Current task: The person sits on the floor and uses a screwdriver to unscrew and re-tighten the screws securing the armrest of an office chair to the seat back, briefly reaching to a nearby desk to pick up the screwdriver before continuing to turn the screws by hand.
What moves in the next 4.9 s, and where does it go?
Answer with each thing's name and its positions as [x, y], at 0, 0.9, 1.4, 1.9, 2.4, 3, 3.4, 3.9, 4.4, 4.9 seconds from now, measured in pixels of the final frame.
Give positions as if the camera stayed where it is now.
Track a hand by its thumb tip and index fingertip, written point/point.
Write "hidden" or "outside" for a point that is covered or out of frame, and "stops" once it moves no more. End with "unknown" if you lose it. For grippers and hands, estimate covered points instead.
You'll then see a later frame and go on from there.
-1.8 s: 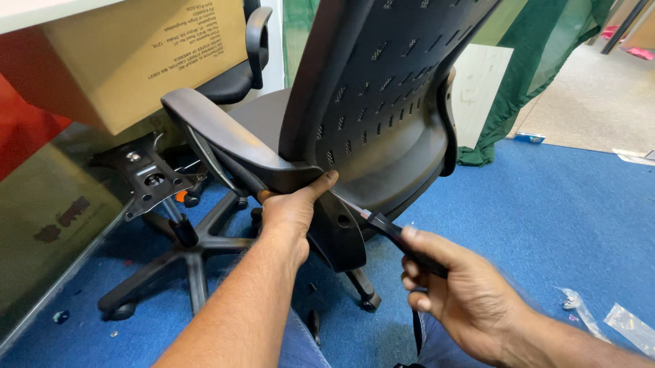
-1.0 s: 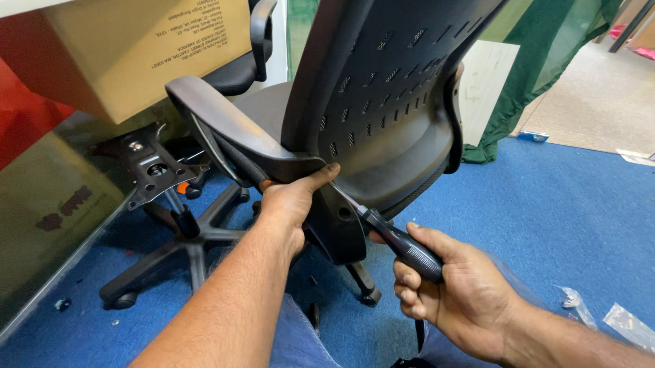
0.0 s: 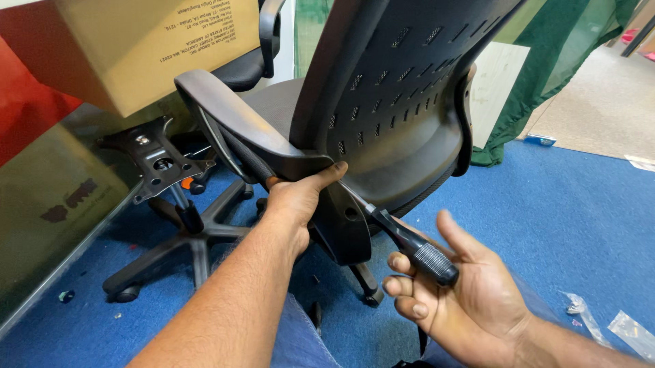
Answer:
black-handled screwdriver: [400, 234] [406, 229] [405, 227] [406, 231] [405, 225] [404, 235] [410, 227] [414, 224] [410, 224] [409, 221]
left hand: [345, 169]/[324, 174] [343, 169]/[306, 173] [343, 168]/[323, 172] [345, 168]/[323, 174] [345, 167]/[326, 172] [344, 169]/[319, 173] [346, 167]/[310, 167] [352, 163]/[320, 168] stops
right hand: [447, 224]/[401, 245] [435, 223]/[419, 238] [430, 218]/[404, 227] [430, 221]/[398, 219] [431, 213]/[385, 232] [426, 221]/[408, 234] [439, 217]/[410, 236] [467, 204]/[411, 219] [442, 211]/[414, 230] [449, 219]/[429, 239]

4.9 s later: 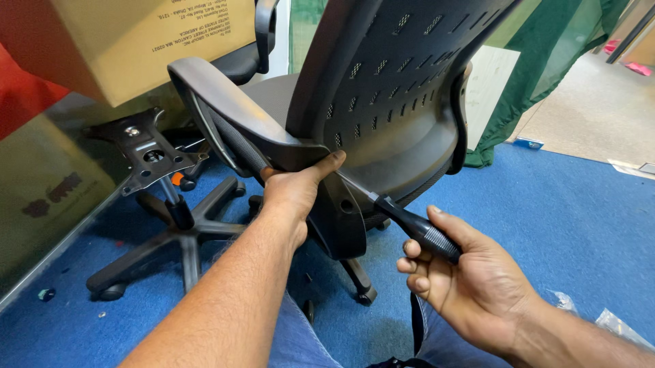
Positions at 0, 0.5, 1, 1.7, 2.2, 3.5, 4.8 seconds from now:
right hand: [443, 217]/[424, 236] [442, 211]/[427, 226] [436, 207]/[427, 223] [439, 190]/[426, 213] [432, 206]/[429, 221] [447, 196]/[415, 215] [430, 203]/[419, 225]

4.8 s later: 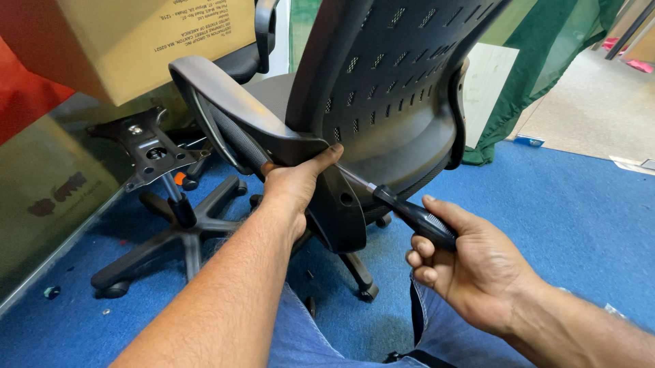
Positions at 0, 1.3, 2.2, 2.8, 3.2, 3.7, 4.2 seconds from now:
left hand: [342, 150]/[314, 157] [342, 152]/[309, 158] [341, 152]/[295, 157] [342, 152]/[314, 160] [342, 153]/[314, 162] [341, 152]/[308, 160] [341, 151]/[315, 161]
right hand: [429, 198]/[418, 219] [434, 190]/[426, 210] [432, 195]/[410, 206] [427, 196]/[424, 211] [429, 195]/[417, 212] stops

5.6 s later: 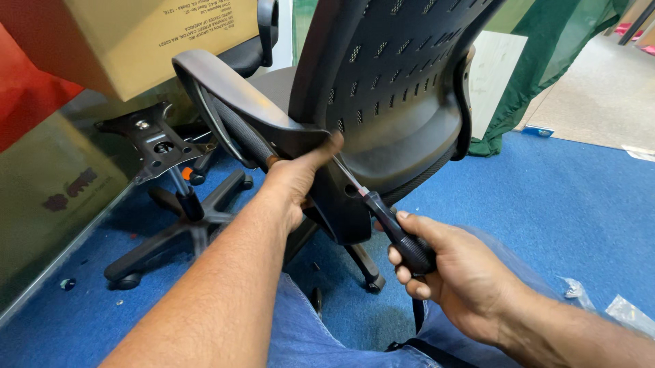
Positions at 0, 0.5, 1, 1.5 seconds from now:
black-handled screwdriver: [387, 220] [394, 211] [409, 194] [390, 218]
left hand: [341, 136]/[314, 148] [345, 145]/[305, 149] stops
right hand: [409, 214]/[395, 239] [413, 201]/[374, 212] [444, 178]/[411, 193] [397, 218]/[381, 204]

